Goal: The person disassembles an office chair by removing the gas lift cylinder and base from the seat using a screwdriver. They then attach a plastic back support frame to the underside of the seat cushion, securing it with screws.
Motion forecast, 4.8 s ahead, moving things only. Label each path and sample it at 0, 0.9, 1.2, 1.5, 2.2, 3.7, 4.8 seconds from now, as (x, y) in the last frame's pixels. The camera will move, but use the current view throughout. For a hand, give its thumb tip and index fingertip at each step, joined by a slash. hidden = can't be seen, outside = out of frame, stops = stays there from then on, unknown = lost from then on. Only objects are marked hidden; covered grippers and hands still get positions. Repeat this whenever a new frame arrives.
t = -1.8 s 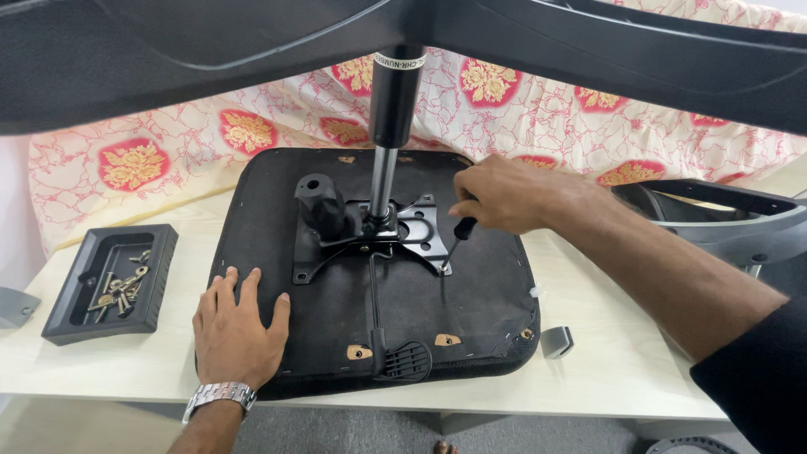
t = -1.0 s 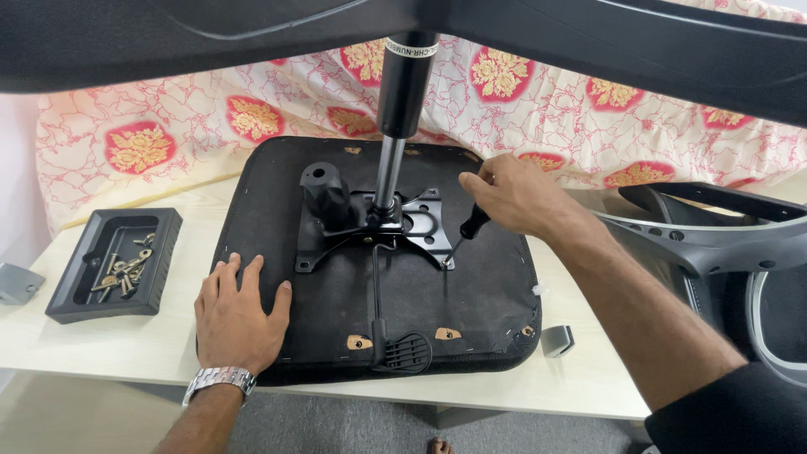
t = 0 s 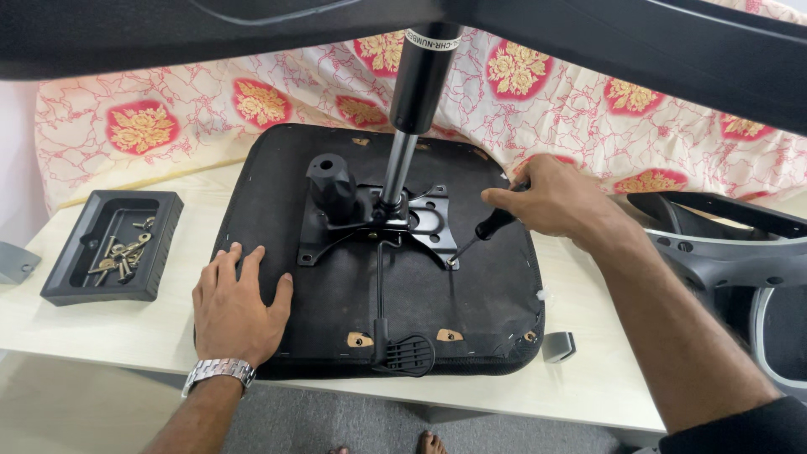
black-handled screwdriver: (488, 227) (486, 210) (480, 217) (486, 223) (477, 223) (473, 221) (469, 211)
left hand: (286, 280)/(257, 250) (284, 280)/(257, 250) (284, 280)/(256, 252) (285, 280)/(259, 253) (284, 282)/(258, 253) (291, 270)/(273, 252) (497, 175)/(468, 170)
right hand: (490, 200)/(522, 215) (500, 137)/(509, 162) (493, 147)/(498, 173) (543, 149)/(509, 173) (511, 148)/(489, 177) (484, 159)/(486, 169) (491, 262)/(508, 251)

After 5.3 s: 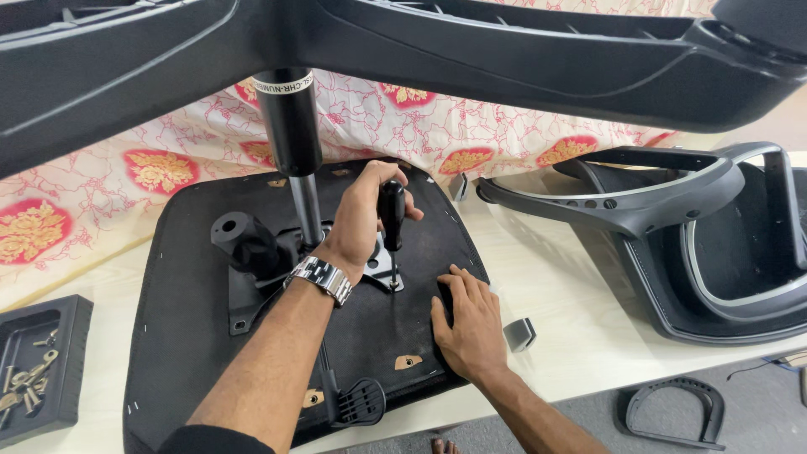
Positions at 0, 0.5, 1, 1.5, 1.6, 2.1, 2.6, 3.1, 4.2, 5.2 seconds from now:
black-handled screwdriver: (392, 237) (406, 209) (407, 232) (379, 217) (378, 214) (403, 244) (400, 240) (393, 218) (388, 240) (401, 206)
left hand: (391, 165)/(409, 185) (438, 191)/(412, 194) (417, 178)/(433, 208) (407, 188)/(398, 204) (410, 189)/(407, 217) (424, 197)/(399, 210) (402, 166)/(429, 204) (439, 197)/(398, 201) (389, 170)/(401, 194) (435, 198)/(417, 204)

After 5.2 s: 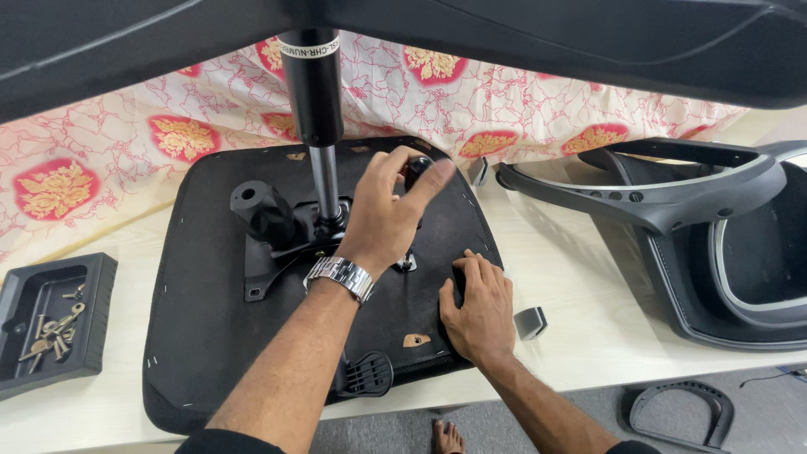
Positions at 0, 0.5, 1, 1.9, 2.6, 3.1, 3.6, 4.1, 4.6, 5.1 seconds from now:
black-handled screwdriver: (415, 183) (398, 197) (403, 196) (428, 188) (424, 223) (427, 218) (430, 225) (430, 225) (424, 203) (503, 289)
left hand: (449, 175)/(431, 182) (447, 182)/(431, 210) (445, 185)/(397, 199) (482, 195)/(413, 202) (265, 312)/(242, 310) (284, 354)/(246, 305) stops
right hand: (448, 285)/(459, 267) (447, 285)/(458, 267) (447, 284)/(458, 267) (418, 258)/(433, 239) (409, 208)/(443, 200) (409, 181)/(420, 176) (447, 186)/(422, 173) (420, 201)/(451, 195) (451, 192)/(450, 177) (445, 228)/(466, 249)

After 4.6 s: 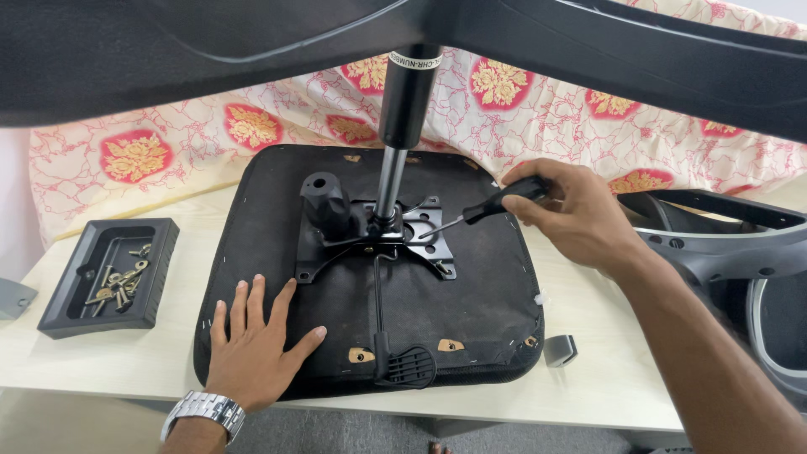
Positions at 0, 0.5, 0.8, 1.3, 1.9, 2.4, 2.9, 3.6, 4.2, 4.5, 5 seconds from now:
black-handled screwdriver: (479, 212) (538, 306) (461, 257) (468, 300) (445, 309) (502, 327) (459, 275) (280, 263) (273, 274) (255, 272) (260, 269)
chair base with gas lift and mounting plate: (405, 110) (405, 110) (405, 110) (405, 110) (405, 110) (405, 110) (405, 110) (405, 110) (409, 111) (414, 112) (512, 127)
small metal screw: (444, 269) (444, 269) (443, 265) (415, 258) (202, 273) (122, 270) hidden hidden hidden hidden hidden
left hand: (320, 333)/(291, 281) (320, 332)/(290, 282) (321, 330)/(292, 279) (319, 299)/(308, 289) (235, 270)/(234, 260) (114, 271)/(114, 273) (154, 243)/(143, 238) (310, 278)/(292, 296) (296, 298)/(277, 311) (282, 292)/(263, 315) (283, 291)/(264, 315)
right hand: (508, 205)/(507, 192) (490, 239)/(506, 263) (443, 265)/(450, 267) (412, 263)/(422, 273) (379, 286)/(387, 275) (461, 286)/(465, 291) (462, 219)/(450, 222) (393, 144)/(436, 130) (366, 144)/(379, 167) (378, 145)/(380, 172) (468, 152)/(471, 170)

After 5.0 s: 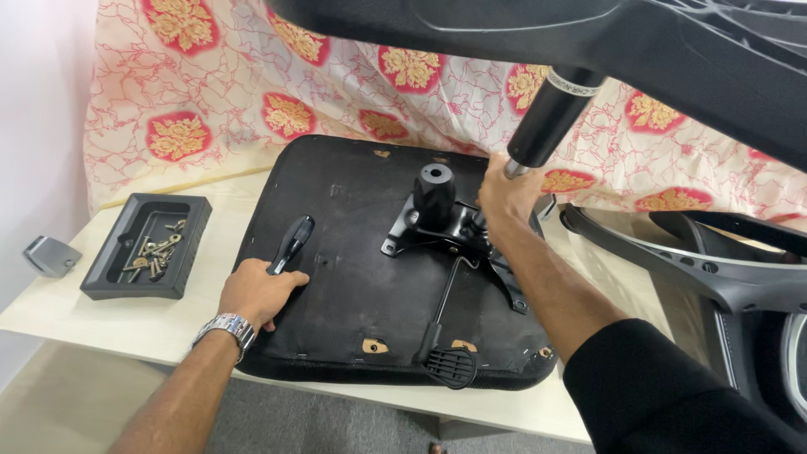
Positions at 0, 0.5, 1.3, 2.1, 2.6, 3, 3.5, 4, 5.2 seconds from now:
chair base with gas lift and mounting plate: (545, 129) (616, 128) (765, 193) (783, 268) (770, 257) (764, 246) (756, 263) (767, 252) (767, 252)
black and grey plastic loop frame: (719, 265) (719, 265) (719, 265) (719, 265) (719, 265) (719, 265) (719, 265) (719, 265) (768, 248)
left hand: (305, 277)/(286, 299) (307, 276)/(291, 299) (323, 281)/(286, 303) (318, 278)/(284, 299) (320, 279)/(282, 299) (318, 278)/(282, 299) (318, 277)/(281, 297) (318, 274)/(281, 296) (311, 278)/(275, 299)
right hand: (497, 152)/(498, 170) (561, 152)/(572, 170) (688, 214)/(693, 232) (724, 270)/(728, 290) (711, 262)/(713, 281) (699, 257)/(726, 267) (677, 264)/(680, 272) (698, 283)/(695, 279) (736, 252)/(721, 255)

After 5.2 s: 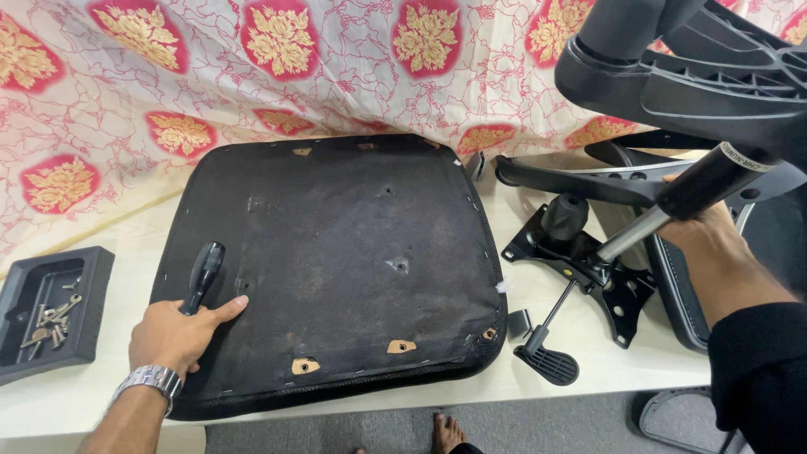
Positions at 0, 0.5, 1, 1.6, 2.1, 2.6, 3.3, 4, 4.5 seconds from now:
black-handled screwdriver: (199, 290) (195, 287) (200, 281) (204, 275) (212, 276) (241, 304) outside outside (126, 348)
black and grey plastic loop frame: (668, 183) (747, 194) outside outside outside outside outside (339, 438) outside
left hand: (245, 304)/(210, 335) (242, 302)/(208, 334) (239, 297)/(205, 330) (236, 292)/(204, 324) (239, 287)/(208, 319) (263, 312)/(239, 339) (224, 446)/(268, 448) (141, 449)/outside (193, 343)/(138, 375)
right hand: (686, 172)/(672, 179) (724, 195)/(721, 189) (764, 236)/(760, 229) (794, 312)/(795, 299) (796, 372)/outside outside outside/(532, 432) (452, 369)/(459, 366) (466, 373)/(473, 361)

